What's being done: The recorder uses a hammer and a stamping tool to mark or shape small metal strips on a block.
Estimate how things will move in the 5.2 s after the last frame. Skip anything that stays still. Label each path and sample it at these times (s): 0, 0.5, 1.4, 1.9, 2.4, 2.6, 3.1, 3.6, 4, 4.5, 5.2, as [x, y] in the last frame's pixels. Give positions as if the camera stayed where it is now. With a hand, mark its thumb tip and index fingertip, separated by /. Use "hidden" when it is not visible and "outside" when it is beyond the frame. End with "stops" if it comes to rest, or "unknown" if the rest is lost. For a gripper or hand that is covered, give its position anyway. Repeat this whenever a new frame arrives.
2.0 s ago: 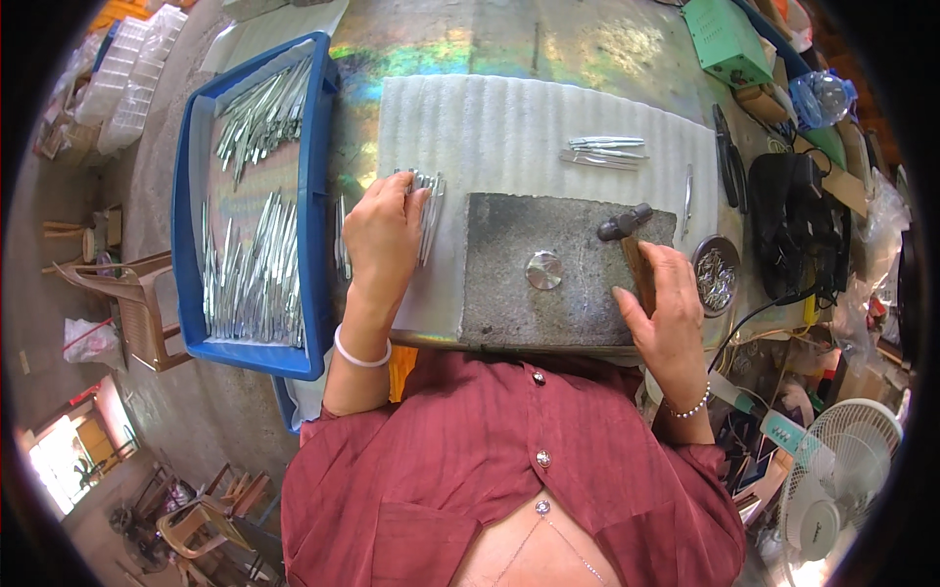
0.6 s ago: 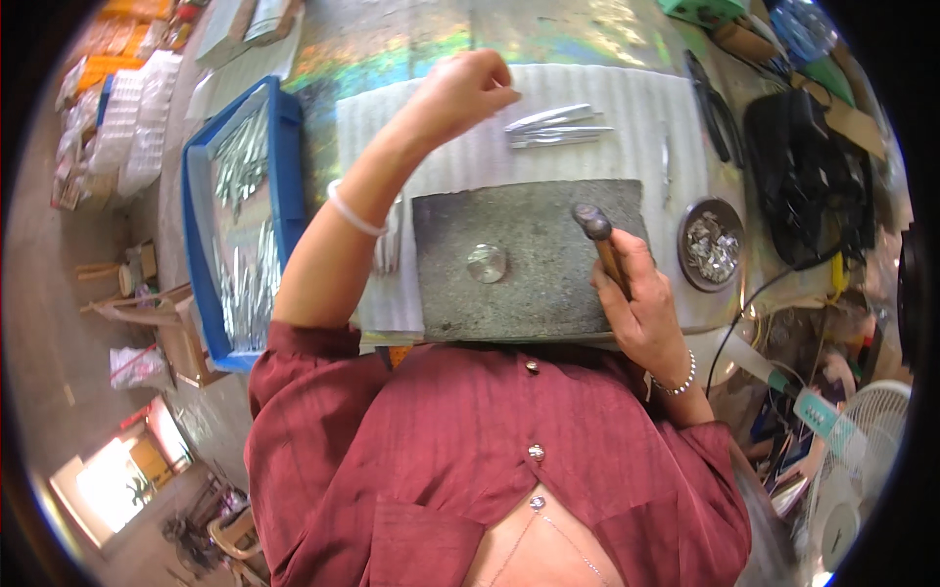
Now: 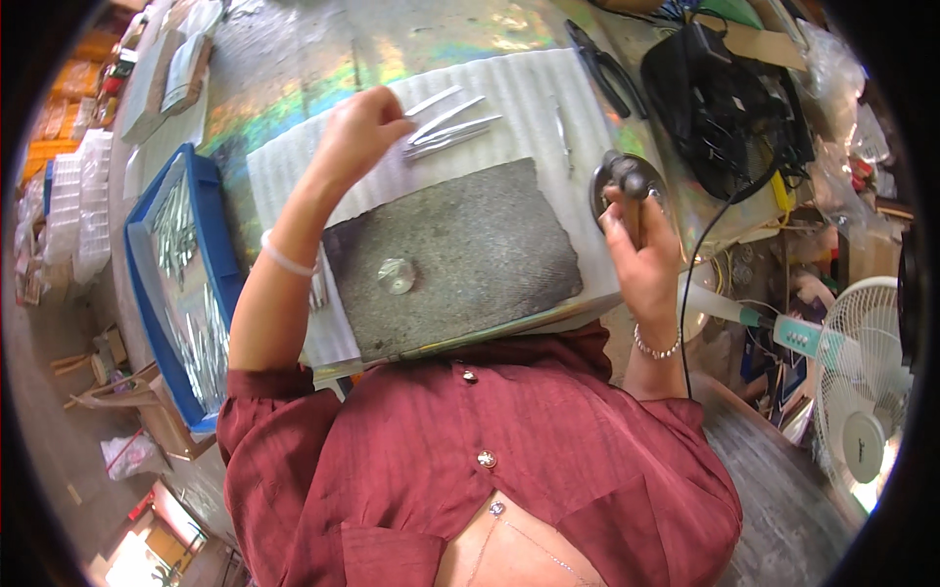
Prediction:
ball-peen hammer with wooden handle: [632, 203] [634, 164] [638, 186] [469, 243] [445, 253] [440, 260] [438, 247] [440, 254] [443, 254] [425, 284] [418, 260]
thin tapered metal strip: [426, 104] [309, 268] [328, 295] [349, 309] [336, 304] [336, 303] [349, 298] [352, 298] [355, 301] [350, 303] [313, 299]
left hand: [410, 126]/[394, 123] [300, 269]/[292, 263] [359, 303]/[361, 290] [389, 313]/[403, 291] [365, 307]/[386, 289] [364, 303]/[382, 288] [367, 293]/[385, 281] [366, 290]/[388, 280] [366, 292]/[389, 282] [365, 291]/[384, 281] [367, 293]/[365, 285]
right hand: [611, 219]/[615, 195] [628, 186]/[638, 180] [616, 210]/[610, 195] [452, 297]/[436, 263] [423, 301]/[411, 270] [416, 310]/[405, 284] [417, 287]/[421, 280] [409, 295]/[415, 289] [409, 293]/[416, 284] [402, 311]/[407, 287] [424, 283]/[418, 245]

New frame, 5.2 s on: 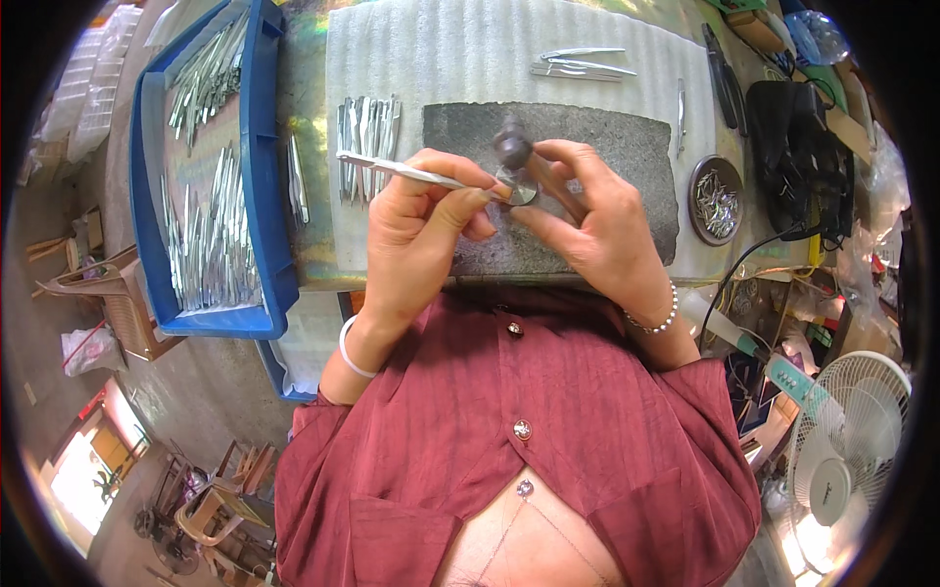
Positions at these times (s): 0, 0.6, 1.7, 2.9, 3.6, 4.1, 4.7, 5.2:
ball-peen hammer with wooden handle: [540, 175] [585, 172] [593, 167] [669, 277] [803, 449] hidden [654, 186] [603, 180]
thin tapered metal strip: [419, 175] [451, 181] [487, 194] [553, 216] [551, 218] [553, 211] [454, 169] [409, 151]
left hand: [479, 191]/[482, 180] [500, 189]/[504, 187] [501, 194]/[513, 186] [520, 212]/[530, 194] [524, 212]/[525, 203] [519, 212]/[524, 202] [505, 203]/[508, 194] [428, 153]/[462, 161]
right hand: [538, 202]/[548, 158] [581, 204]/[569, 161] [584, 206]/[573, 165] [657, 316]/[672, 250] [716, 390]/[755, 351] [791, 574]/[851, 444] [663, 235]/[671, 173] [682, 133]/[692, 107]

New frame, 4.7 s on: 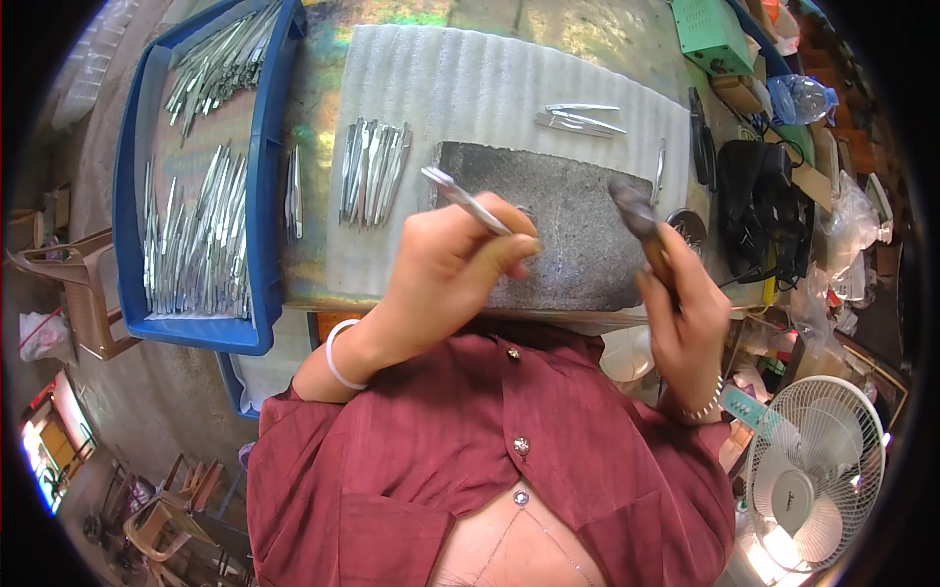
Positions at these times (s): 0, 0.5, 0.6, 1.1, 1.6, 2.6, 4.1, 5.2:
ball-peen hammer with wooden handle: [649, 242] [605, 196] stops
thin tapered metal strip: [473, 207] [451, 187] [466, 191] [499, 198] [545, 231] [531, 265] [522, 303] [596, 279]
thin metal strip with side screws: [660, 170] [660, 170] [660, 170] [676, 185] [605, 247] [554, 250] [528, 311] [603, 282]
left hand: [517, 244]/[520, 236] [470, 192]/[496, 203] [485, 198]/[506, 195] [520, 231]/[521, 201] [539, 268]/[550, 239] [525, 282]/[530, 262] [548, 274]/[526, 275] [638, 234]/[608, 253]
right hand: [647, 281]/[660, 230] [664, 191]/[675, 168] [673, 168]/[685, 153] [678, 174]/[680, 160] [608, 238]/[596, 221] [539, 267]/[553, 249] [550, 224]/[552, 238] [631, 204]/[626, 221]

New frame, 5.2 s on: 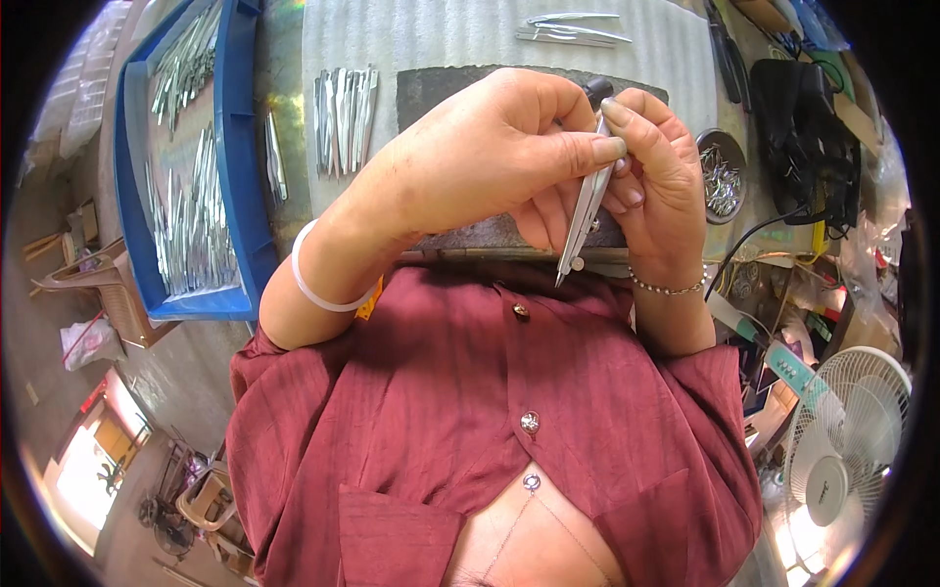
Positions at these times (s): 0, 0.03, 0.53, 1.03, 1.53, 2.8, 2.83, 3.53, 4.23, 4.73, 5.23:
thin tapered metal strip: [583, 203] [587, 201] [614, 180] [640, 238] [623, 228] [547, 179] [543, 186] [482, 204] [467, 198] [441, 226] [435, 238]
thin metal strip with side screws: [593, 207] [596, 205] [621, 186] [642, 246] [627, 233] [682, 79] stops
left hand: [631, 140]/[597, 169] [633, 141]/[599, 168] [654, 119]/[628, 149] [664, 195]/[643, 213] [655, 182]/[629, 198] [484, 187]/[489, 183] [489, 197]/[493, 189] [491, 225]/[505, 208] [470, 219]/[502, 172] [454, 245]/[471, 223] [463, 266]/[442, 255]
right hand: [623, 106]/[621, 128] [625, 105]/[623, 128] [650, 96]/[652, 121] [685, 149]/[681, 175] [663, 142]/[662, 163] [580, 165]/[567, 144] [577, 163]/[563, 144] [474, 168]/[473, 174] [449, 163]/[431, 168] [426, 172]/[400, 176] [420, 187]/[407, 183]

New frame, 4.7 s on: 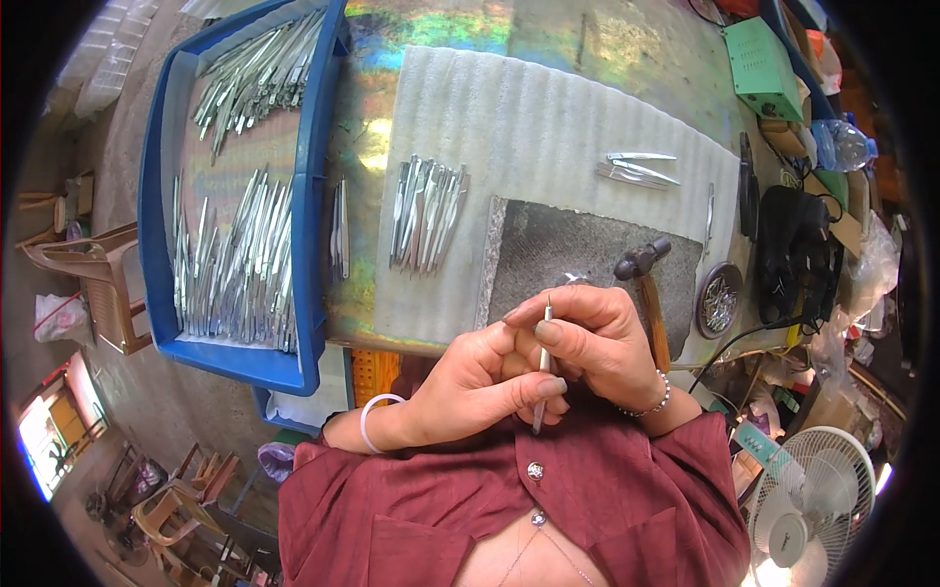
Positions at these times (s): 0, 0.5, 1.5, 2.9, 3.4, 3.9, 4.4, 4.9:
ball-peen hammer with wooden handle: [651, 293] [651, 293] [651, 293] [651, 293] [651, 293] [649, 294] [653, 291] [744, 318]
thin tapered metal strip: [543, 367] [533, 373] [543, 366] [534, 362] [426, 314] [424, 190] hidden hidden
left hand: [548, 381]/[559, 361] [548, 395]/[530, 382] [543, 383]/[560, 364] [537, 376]/[542, 362] [388, 329]/[400, 300] [436, 193]/[421, 173] [492, 151]/[490, 132] [613, 142]/[602, 131]
right hand: [546, 327]/[514, 317] [535, 335]/[515, 322] [540, 332]/[541, 339] [539, 324]/[529, 334] [602, 311]/[586, 277] [653, 315]/[674, 271] [655, 320]/[667, 278] [728, 328]/[733, 308]

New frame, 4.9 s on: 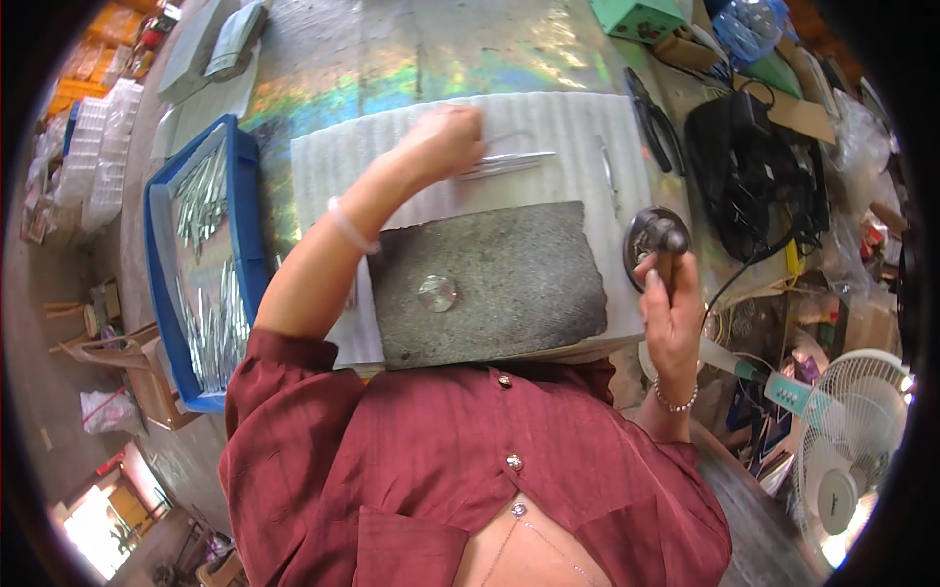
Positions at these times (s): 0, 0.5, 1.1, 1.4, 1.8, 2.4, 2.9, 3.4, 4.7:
ball-peen hammer with wooden handle: [665, 258] [673, 230] [673, 218] [690, 220] [631, 234] [477, 290] [467, 313] [493, 282] [497, 275]
thin tapered metal strip: [496, 139] [346, 240] [395, 317] [404, 306] [379, 305] [401, 303] [405, 300] [349, 295] [389, 297]
left hand: [477, 144]/[466, 139] [339, 274]/[337, 256] [400, 325]/[394, 310] [413, 316]/[411, 304] [415, 323]/[427, 315] [399, 303]/[423, 302] [404, 293]/[425, 294] [358, 294]/[374, 290] [427, 296]/[426, 295]
right hand: [655, 276]/[654, 252] [663, 240]/[674, 235] [670, 236]/[679, 231] [676, 236]/[677, 235] [589, 271]/[592, 256] [441, 319]/[449, 309] [439, 315]/[447, 294] [477, 312]/[477, 265] [486, 301]/[488, 279]

